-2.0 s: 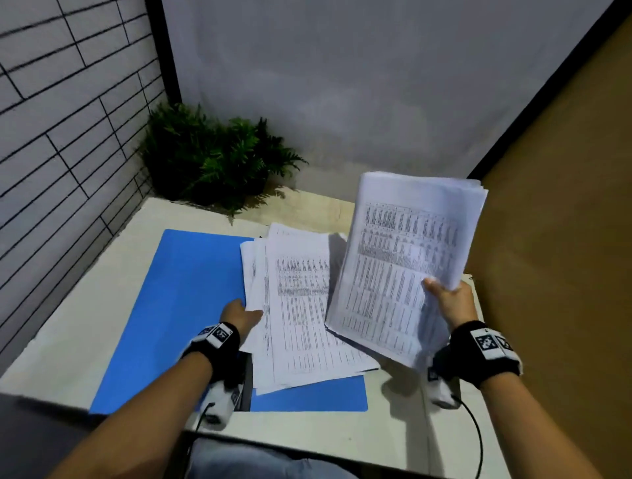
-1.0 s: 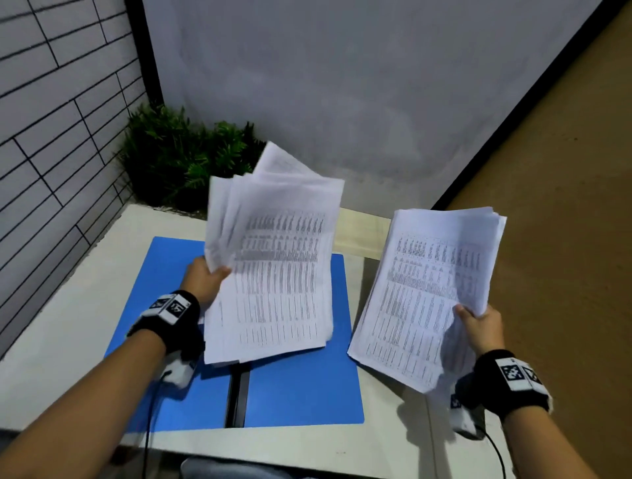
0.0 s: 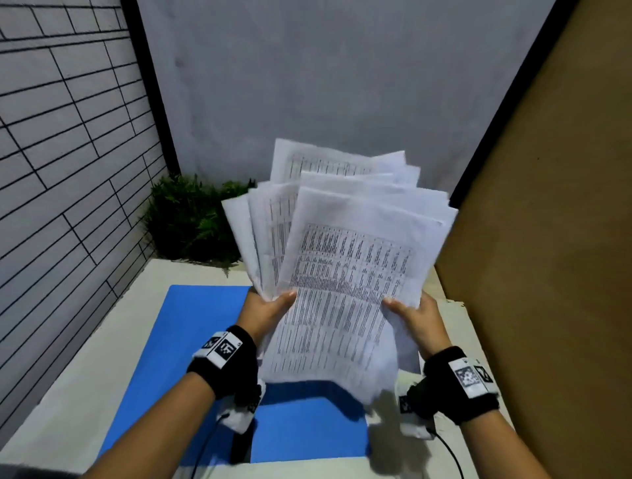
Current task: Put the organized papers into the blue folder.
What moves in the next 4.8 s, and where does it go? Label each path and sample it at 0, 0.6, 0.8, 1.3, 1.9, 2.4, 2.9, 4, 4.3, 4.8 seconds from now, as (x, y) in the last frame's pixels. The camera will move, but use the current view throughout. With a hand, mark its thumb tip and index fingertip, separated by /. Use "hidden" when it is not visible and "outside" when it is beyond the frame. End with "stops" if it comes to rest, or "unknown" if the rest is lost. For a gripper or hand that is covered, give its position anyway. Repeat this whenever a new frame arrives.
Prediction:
stack of printed papers: (346, 291) (338, 301) (337, 314) (341, 290) (347, 303) (344, 303) (342, 303) (341, 317) (343, 318) (348, 321)
left hand: (294, 291)/(290, 277) (297, 284)/(286, 265) (295, 287)/(289, 254) (315, 274)/(299, 259) (301, 236)/(297, 224) (291, 242)/(291, 223) (312, 285)/(296, 272) (309, 306)/(305, 288) stops
right hand: (382, 297)/(385, 287) (380, 291)/(390, 275) (384, 294)/(389, 267) (376, 274)/(381, 262) (402, 249)/(396, 264) (407, 254)/(401, 259) (373, 294)/(382, 282) (396, 274)/(390, 261) (422, 271)/(421, 270) (422, 311)/(435, 302)

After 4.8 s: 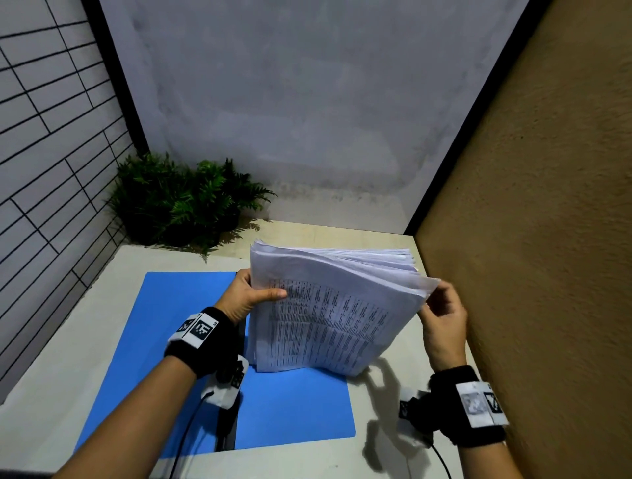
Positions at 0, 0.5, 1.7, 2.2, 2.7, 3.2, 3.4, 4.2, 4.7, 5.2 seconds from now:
stack of printed papers: (331, 308) (324, 308) (316, 301) (314, 301) (323, 302) (314, 297) (313, 301) (324, 310) (320, 308) (321, 297)
left hand: (288, 297)/(288, 276) (289, 298)/(286, 274) (288, 278)/(281, 252) (276, 241)/(259, 204) (316, 267)/(296, 206) (293, 279)/(256, 199) (284, 294)/(268, 262) (295, 292)/(286, 261) (297, 293)/(289, 261) (293, 296)/(279, 265)
right hand: (405, 296)/(419, 286) (370, 301)/(379, 302) (360, 270)/(374, 255) (350, 281)/(357, 260) (349, 287)/(356, 268) (352, 283)/(356, 269) (349, 290)/(351, 273) (374, 257)/(437, 213) (360, 284)/(384, 224) (347, 298)/(356, 282)

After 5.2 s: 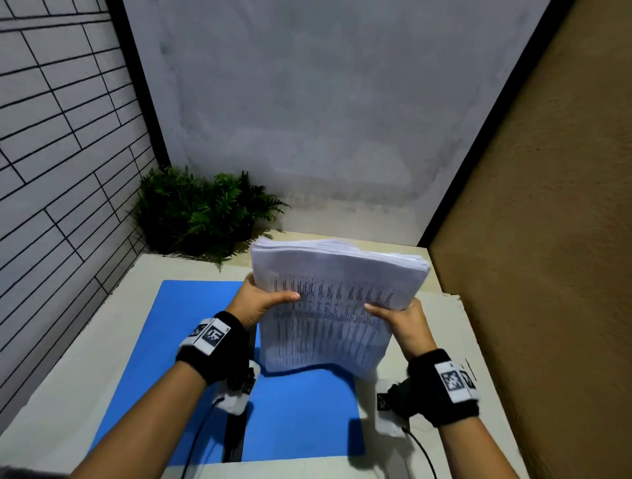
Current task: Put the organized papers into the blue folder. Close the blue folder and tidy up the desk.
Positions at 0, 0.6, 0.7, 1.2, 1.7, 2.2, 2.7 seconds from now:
stack of printed papers: (332, 308) (324, 334) (324, 329) (317, 356) (295, 361) (342, 346) hidden
blue folder: (245, 367) (245, 367) (245, 367) (245, 367) (215, 359) (283, 353) (295, 350)
left hand: (304, 307)/(290, 276) (285, 338)/(281, 304) (296, 349)/(285, 326) (174, 397)/(128, 374) (145, 401)/(122, 391) (226, 358)/(219, 349) (260, 384)/(235, 355)
right hand: (358, 310)/(367, 294) (349, 340)/(356, 321) (334, 368)/(345, 343) (342, 363)/(365, 359) (322, 370)/(350, 359) (347, 360)/(340, 363) (348, 372)/(346, 371)

